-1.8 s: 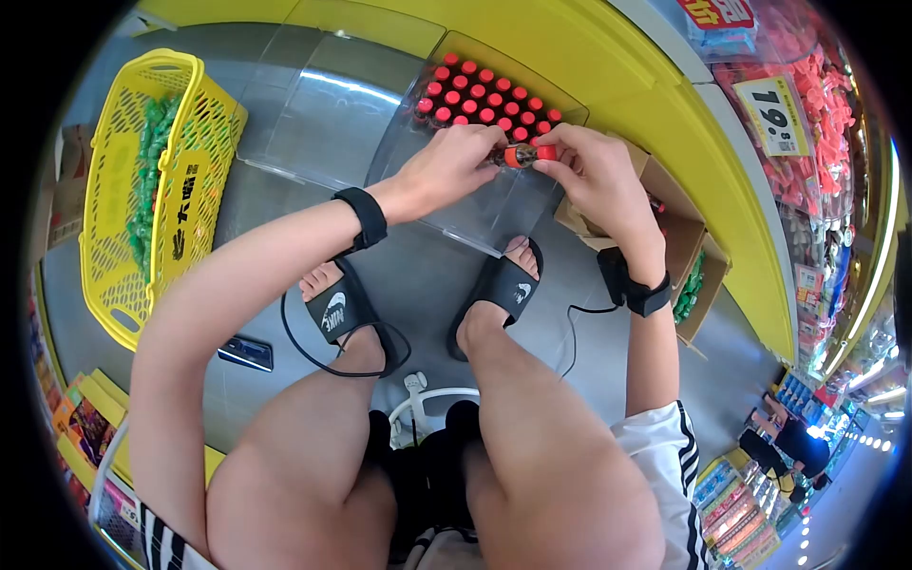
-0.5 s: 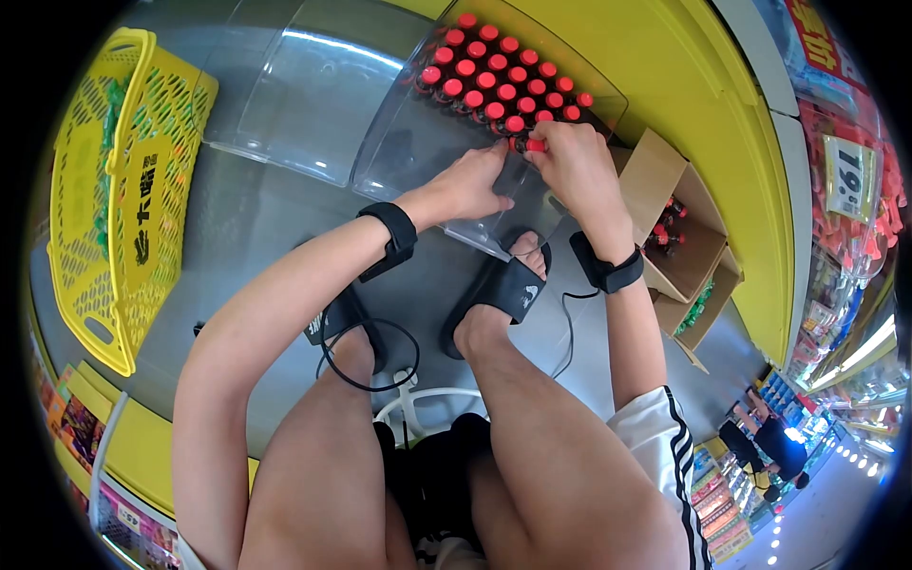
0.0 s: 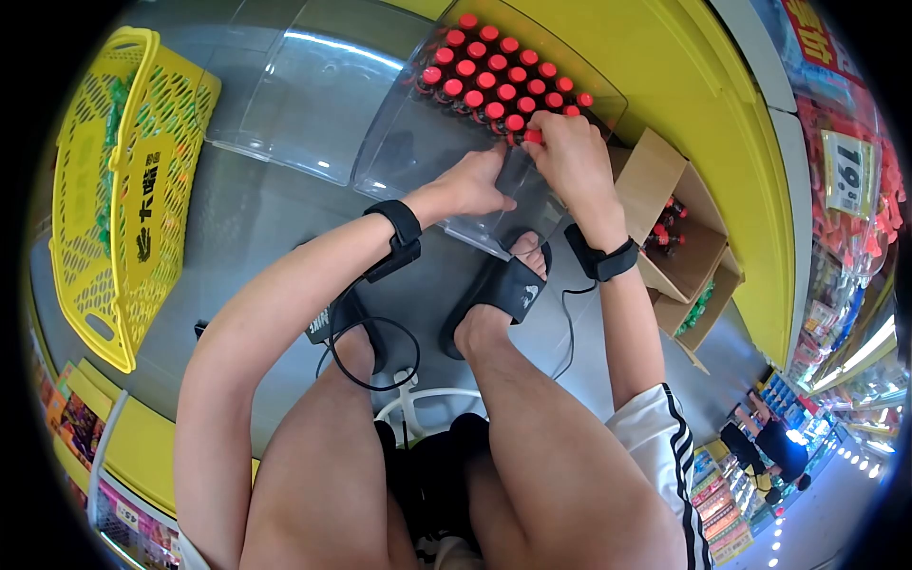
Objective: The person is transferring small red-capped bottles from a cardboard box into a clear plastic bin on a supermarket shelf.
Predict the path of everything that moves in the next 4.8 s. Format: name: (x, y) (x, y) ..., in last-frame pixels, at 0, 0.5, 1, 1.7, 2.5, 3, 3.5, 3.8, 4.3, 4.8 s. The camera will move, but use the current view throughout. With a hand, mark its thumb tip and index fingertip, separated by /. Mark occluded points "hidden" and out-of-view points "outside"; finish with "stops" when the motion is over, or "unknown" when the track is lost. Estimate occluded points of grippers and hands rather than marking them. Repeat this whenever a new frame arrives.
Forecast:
cardboard box of cola bottles: (667, 221) (667, 221) (667, 221) (667, 221) (670, 226) (668, 226) (664, 223) (661, 233) (647, 227) (647, 227)
left hand: (513, 205)/(504, 133) (517, 205)/(505, 133) (515, 204)/(505, 133) (533, 194)/(534, 172) (656, 215)/(672, 193) (649, 204)/(665, 191) (643, 204)/(653, 192) (667, 236)/(668, 231) (666, 224)/(668, 217) (658, 221)/(657, 210)
right hand: (530, 142)/(537, 123) (536, 140)/(539, 121) (533, 140)/(537, 118) (579, 152)/(584, 151) (660, 267)/(664, 262) (650, 268)/(652, 257) (644, 271)/(648, 252) (671, 257)/(675, 241) (676, 234)/(675, 223) (675, 219)/(666, 212)

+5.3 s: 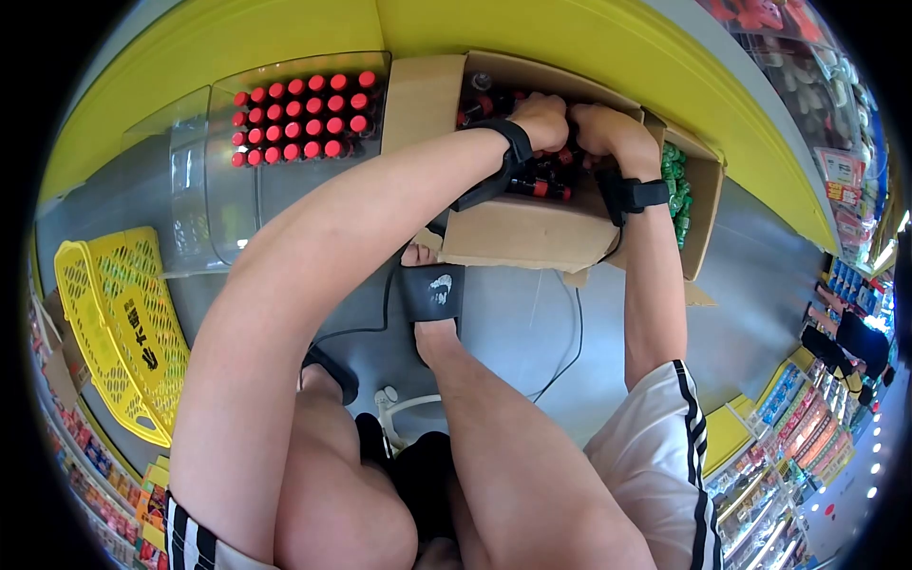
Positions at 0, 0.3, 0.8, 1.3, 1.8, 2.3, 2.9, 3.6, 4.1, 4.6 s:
small red-capped cola bottle: hidden hidden (562, 131) (491, 142) (471, 143) (450, 129) (345, 159) (363, 153) (368, 148) (368, 145)
left hand: (546, 134)/(549, 125) (534, 139)/(539, 125) (540, 133)/(521, 125) (469, 151)/(459, 140) (462, 163)/(454, 133) (428, 168)/(413, 132) (341, 183)/(331, 157) (366, 193)/(355, 159) (377, 196)/(362, 158) (378, 191)/(365, 158)
right hand: (588, 132)/(573, 127) (580, 133)/(568, 125) (564, 155)/(550, 131) (489, 159)/(481, 124) (485, 160)/(475, 125) (436, 137)/(443, 85) (327, 162)/(323, 142) (352, 157)/(346, 144) (350, 156)/(343, 137) (350, 154)/(345, 136)

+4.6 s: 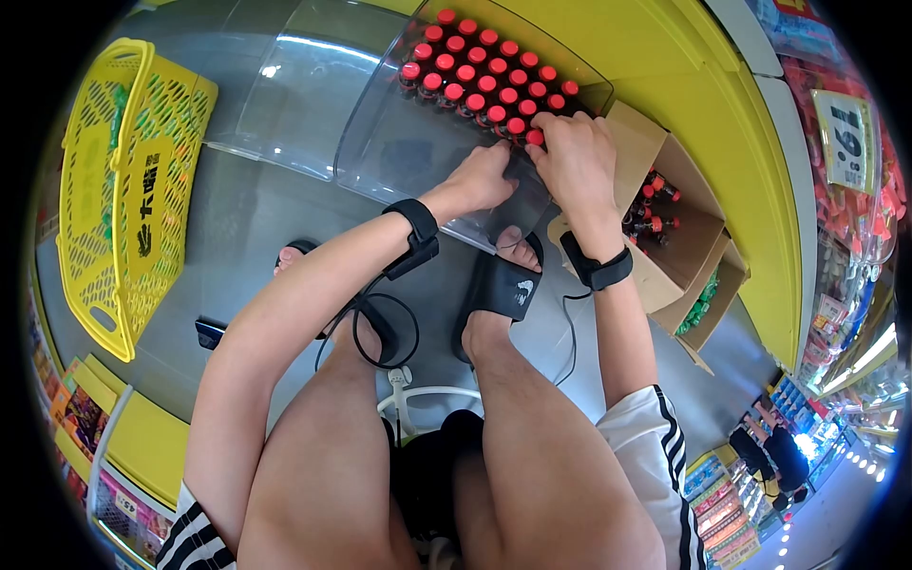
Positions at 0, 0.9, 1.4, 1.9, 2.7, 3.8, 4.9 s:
right hand: (535, 142)/(540, 125) (536, 139)/(538, 122) (535, 139)/(539, 122) (537, 140)/(541, 125) (550, 109)/(567, 100) (575, 117)/(569, 78) (571, 114)/(567, 81)

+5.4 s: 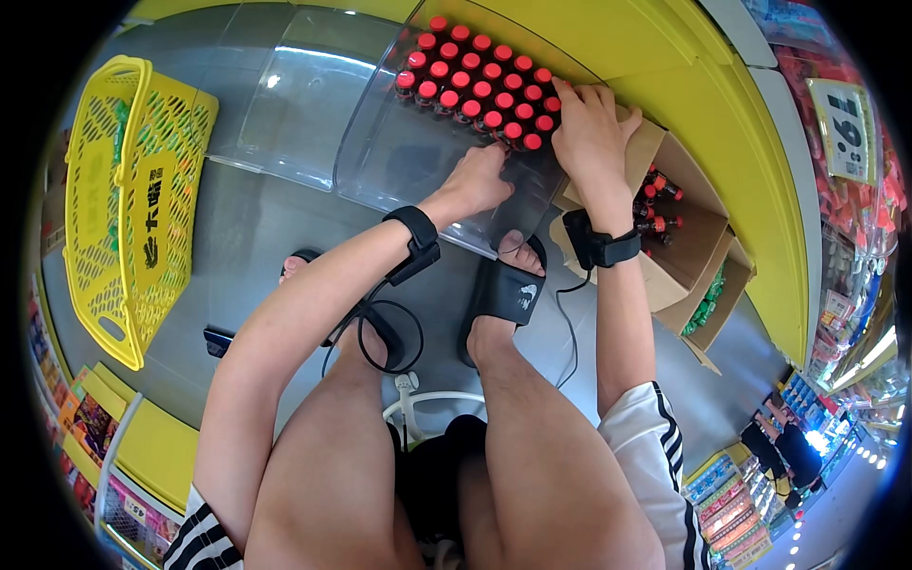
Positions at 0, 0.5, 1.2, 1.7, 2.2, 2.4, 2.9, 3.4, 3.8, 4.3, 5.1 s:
small red-capped cola bottle: hidden hidden hidden hidden hidden hidden hidden hidden (662, 213) (672, 215) (615, 186)
left hand: (504, 185)/(502, 147) (504, 184)/(503, 147) (511, 186)/(507, 147) (593, 178)/(575, 179) (662, 236)/(655, 230) (672, 231)/(668, 225) (668, 223)/(668, 211) (648, 225)/(646, 208) (642, 224)/(637, 209) (659, 221)/(655, 203) (568, 186)/(579, 163)
right hand: (575, 119)/(560, 76) (574, 116)/(564, 75) (571, 123)/(568, 95) (656, 191)/(654, 177) (683, 231)/(684, 218) (683, 226)/(685, 211) (670, 224)/(674, 215) (679, 221)/(676, 212) (681, 225)/(679, 214) (686, 226)/(684, 211) (640, 194)/(642, 173)

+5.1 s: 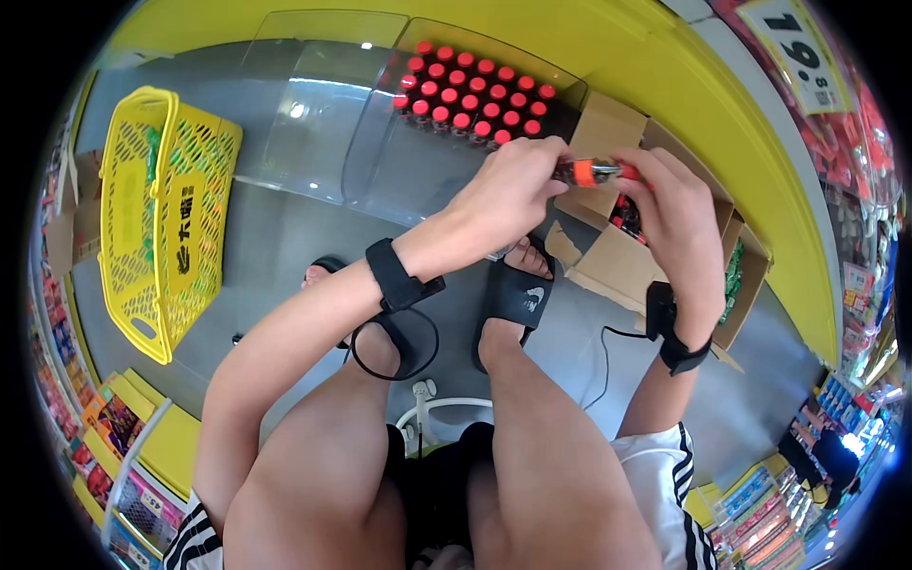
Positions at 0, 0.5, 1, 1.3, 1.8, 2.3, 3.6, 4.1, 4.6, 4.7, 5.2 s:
small red-capped cola bottle: (591, 172) (441, 143) (404, 134) (400, 131) (396, 130) (399, 127) stops
left hand: (550, 179)/(559, 157) (438, 153)/(434, 125) (408, 152)/(402, 128) (404, 157)/(394, 126) (413, 163)/(404, 142) (426, 151)/(411, 126) (423, 157)/(407, 123) stops
right hand: (613, 175)/(613, 155) (450, 141)/(456, 135) (412, 132)/(408, 121) (407, 125)/(398, 116) (396, 128)/(390, 116) (394, 123)/(398, 107) stops

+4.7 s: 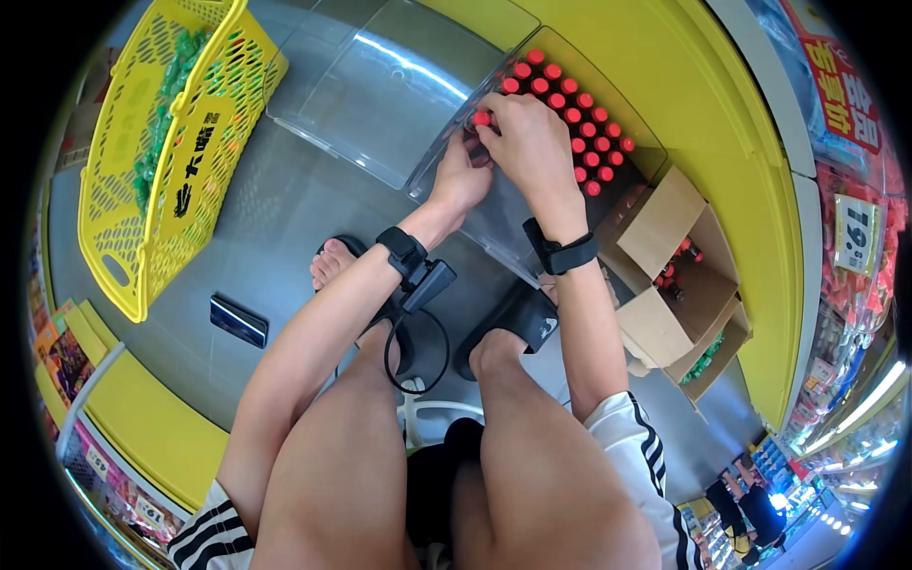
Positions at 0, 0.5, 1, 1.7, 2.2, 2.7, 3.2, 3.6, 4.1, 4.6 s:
left hand: (486, 165)/(470, 120) (488, 167)/(469, 119) (489, 166)/(469, 122) (486, 167)/(468, 120) (533, 179)/(531, 169) (653, 249)/(645, 242) (692, 267)/(688, 264) (681, 266)/(684, 266) (668, 272)/(672, 270) (658, 272)/(662, 270)
right hand: (488, 122)/(491, 108) (487, 121)/(491, 108) (486, 123)/(490, 106) (486, 120)/(490, 107) (542, 130)/(554, 129) (686, 239)/(690, 240) (698, 272)/(703, 266) (681, 274)/(685, 263) (674, 289)/(679, 273) (680, 294)/(678, 280)

